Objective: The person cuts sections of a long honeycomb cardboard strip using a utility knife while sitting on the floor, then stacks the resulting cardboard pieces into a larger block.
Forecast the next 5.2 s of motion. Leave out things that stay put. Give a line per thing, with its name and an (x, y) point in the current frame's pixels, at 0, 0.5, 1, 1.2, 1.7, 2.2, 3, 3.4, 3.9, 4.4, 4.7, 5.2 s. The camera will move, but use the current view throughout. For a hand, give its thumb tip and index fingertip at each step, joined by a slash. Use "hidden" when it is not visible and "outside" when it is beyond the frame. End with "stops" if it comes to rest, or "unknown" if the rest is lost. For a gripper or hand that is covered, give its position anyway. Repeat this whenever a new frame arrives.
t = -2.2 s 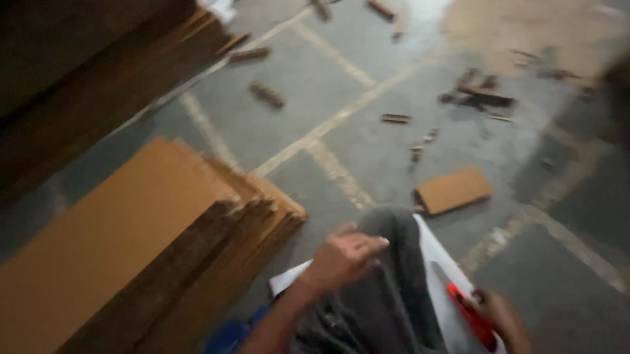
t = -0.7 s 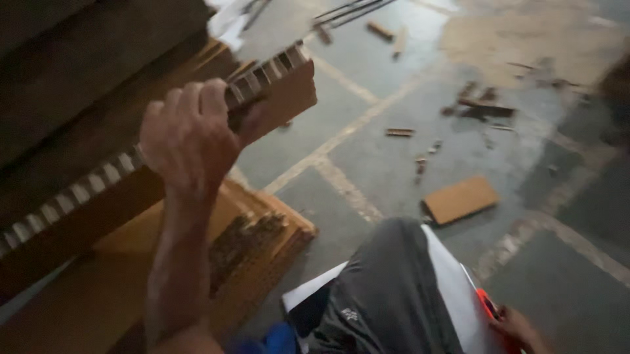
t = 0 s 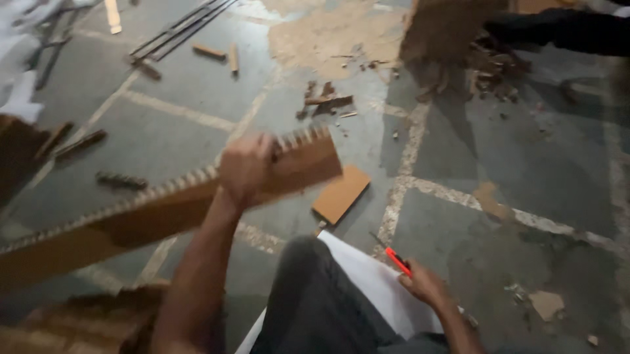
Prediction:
long honeycomb cardboard strip: (157, 218) (188, 267) (155, 275) (162, 273) (217, 234) (195, 238) (205, 238) (213, 237) (200, 254) (219, 233) (222, 236) (232, 232)
red utility knife: (398, 262) (362, 197) (354, 214) (385, 221) (386, 254) (387, 305) (387, 305) (387, 305) (385, 298) (393, 288) (409, 282) (405, 226)
rectangular cardboard piece: (342, 195) (340, 199) (371, 208) (388, 217) (379, 237) stops
left hand: (289, 159)/(268, 154) (285, 236)/(276, 227) (285, 251)/(273, 240) (297, 241)/(286, 233) (384, 195)/(382, 192) (378, 199)/(367, 187) (377, 199)/(364, 184) (377, 199)/(368, 184) (367, 194)/(367, 195) (356, 211)/(344, 199) (361, 215)/(353, 195) (371, 210)/(361, 198)
right hand: (401, 279)/(407, 266) (359, 208)/(365, 196) (370, 220)/(354, 206) (394, 236)/(386, 219) (376, 293)/(373, 275) (323, 346)/(323, 337) (325, 310)/(326, 309) (329, 312)/(331, 308) (397, 314)/(399, 295) (400, 304)/(403, 293) (409, 298)/(414, 277) (403, 252)/(409, 223)

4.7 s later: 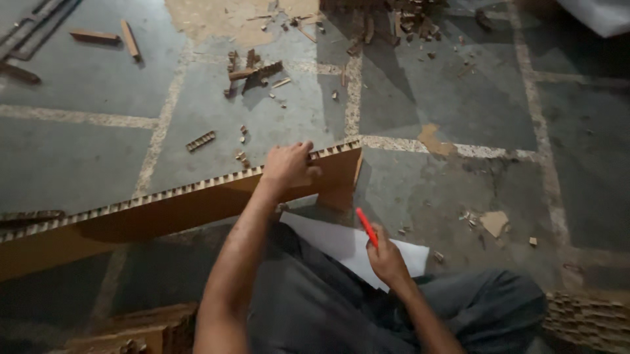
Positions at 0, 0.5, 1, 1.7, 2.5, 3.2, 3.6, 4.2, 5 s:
long honeycomb cardboard strip: (172, 211) (184, 207) (191, 200) (176, 210) (173, 212) (118, 212) (176, 207) (199, 204) (210, 196)
red utility knife: (368, 228) (359, 177) (357, 167) (372, 208) (419, 194) (329, 134) (426, 227) (367, 177) (365, 180)
thin cardboard offcut: hidden hidden hidden (385, 164) (408, 190) (105, 134) stops
left hand: (317, 171)/(307, 153) (326, 166)/(315, 155) (328, 163)/(316, 153) (327, 167)/(314, 157) (325, 169)/(315, 159) (308, 160)/(303, 139) (292, 165)/(289, 161) (321, 170)/(320, 156) (325, 162)/(321, 154)
right hand: (370, 243)/(373, 224) (360, 201)/(364, 174) (355, 188)/(359, 162) (367, 224)/(370, 207) (411, 207)/(420, 205) (322, 146)/(327, 124) (416, 244)/(417, 229) (369, 201)/(371, 171) (365, 202)/(366, 173)

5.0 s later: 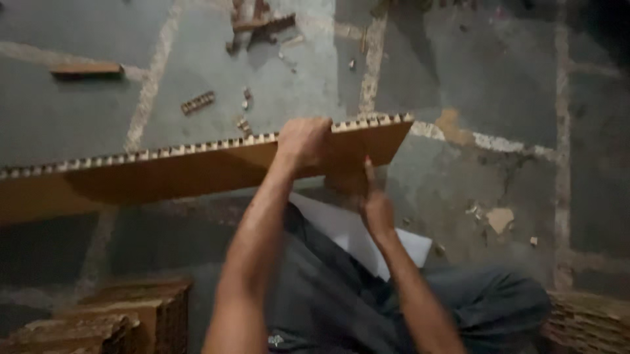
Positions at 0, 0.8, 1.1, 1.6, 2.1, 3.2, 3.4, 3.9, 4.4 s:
long honeycomb cardboard strip: (197, 172) (152, 203) (172, 195) (192, 181) (191, 178) (153, 200) (163, 203) (185, 185) (185, 181)
red utility knife: (368, 167) (385, 201) (391, 186) (365, 161) (362, 146) (436, 193) (391, 186) (356, 165) (351, 152)
left hand: (326, 144)/(322, 135) (289, 169)/(283, 160) (316, 158)/(312, 150) (330, 147)/(322, 137) (328, 143)/(321, 133) (284, 162)/(278, 152) (311, 163)/(306, 151) (325, 150)/(315, 140) (322, 144)/(315, 131)
right hand: (364, 190)/(369, 159) (383, 218)/(388, 190) (383, 202)/(401, 176) (363, 186)/(367, 155) (359, 173)/(364, 142) (422, 202)/(447, 181) (379, 201)/(398, 174) (354, 191)/(359, 161) (350, 179)/(354, 146)

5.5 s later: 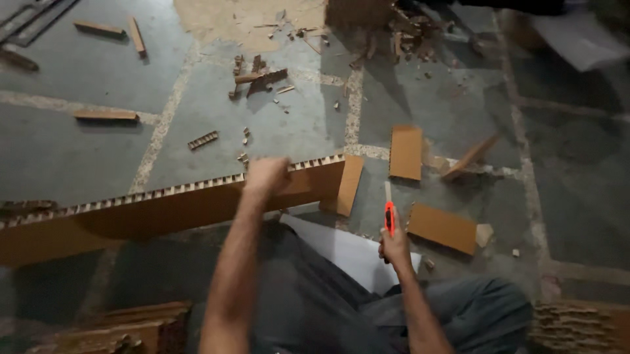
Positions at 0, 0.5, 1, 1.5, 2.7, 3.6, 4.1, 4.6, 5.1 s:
long honeycomb cardboard strip: (172, 211) (204, 197) (215, 192) (197, 182) (229, 190) (227, 189) (204, 196) (229, 186) (252, 182)
red utility knife: (390, 217) (366, 186) (361, 174) (348, 220) (366, 186) (360, 182) (364, 216) (400, 200) (367, 180)
left hand: (290, 178)/(289, 170) (335, 171)/(328, 163) (337, 168)/(332, 157) (336, 159)/(332, 150) (341, 171)/(334, 159) (339, 167)/(331, 160) (336, 171)/(331, 160) (307, 169)/(303, 161) (337, 164)/(330, 155)
right hand: (384, 228)/(395, 204) (364, 208)/(371, 181) (358, 197)/(364, 170) (349, 237)/(349, 242) (363, 210)/(371, 184) (354, 202)/(360, 178) (361, 215)/(364, 194) (389, 212)/(408, 190) (365, 203)/(372, 177)

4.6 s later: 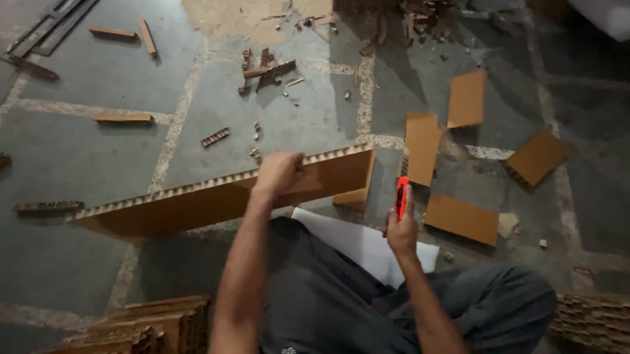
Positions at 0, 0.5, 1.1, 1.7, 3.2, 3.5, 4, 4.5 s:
long honeycomb cardboard strip: (226, 197) (249, 191) (246, 191) (229, 185) (272, 187) (276, 188) (273, 190) (252, 194)
red utility knife: (402, 198) (366, 180) (359, 175) (357, 209) (404, 198) (369, 184) (365, 171) (362, 227)
left hand: (303, 173)/(298, 165) (334, 166)/(326, 157) (332, 167)/(324, 154) (330, 164)/(322, 155) (332, 170)/(328, 160) (334, 171)/(330, 159) (327, 169)/(331, 158) (330, 172)/(326, 161)
right hand: (391, 211)/(409, 187) (365, 203)/(370, 176) (359, 199)/(362, 171) (359, 226)/(358, 196) (394, 211)/(409, 187) (368, 208)/(374, 181) (364, 195)/(368, 165) (367, 236)/(360, 212)

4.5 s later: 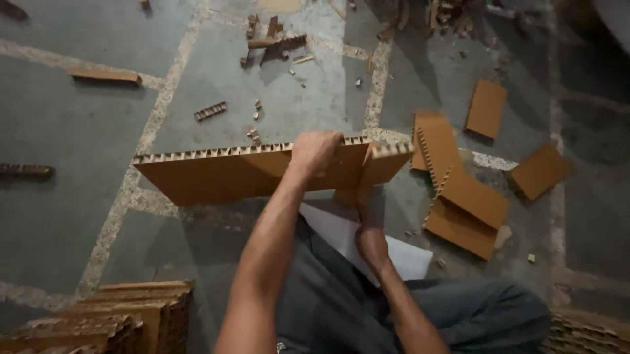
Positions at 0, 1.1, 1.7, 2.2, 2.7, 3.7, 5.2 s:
long honeycomb cardboard strip: (251, 173) (286, 164) (294, 168) (294, 171) (272, 167) (316, 159) (292, 162)
red utility knife: (361, 216) (393, 201) (372, 171) (371, 164) (362, 206) (399, 196) (357, 208)
left hand: (336, 158)/(333, 146) (339, 152)/(337, 146) (345, 145)/(345, 144) (344, 146)/(344, 143) (341, 141)/(341, 138) (336, 149)/(338, 139) (334, 150)/(332, 137)
right hand: (365, 226)/(361, 201) (382, 213)/(404, 189) (369, 197)/(378, 167) (367, 190)/(375, 161) (359, 220)/(361, 191) (390, 211)/(409, 185) (362, 212)/(358, 195)

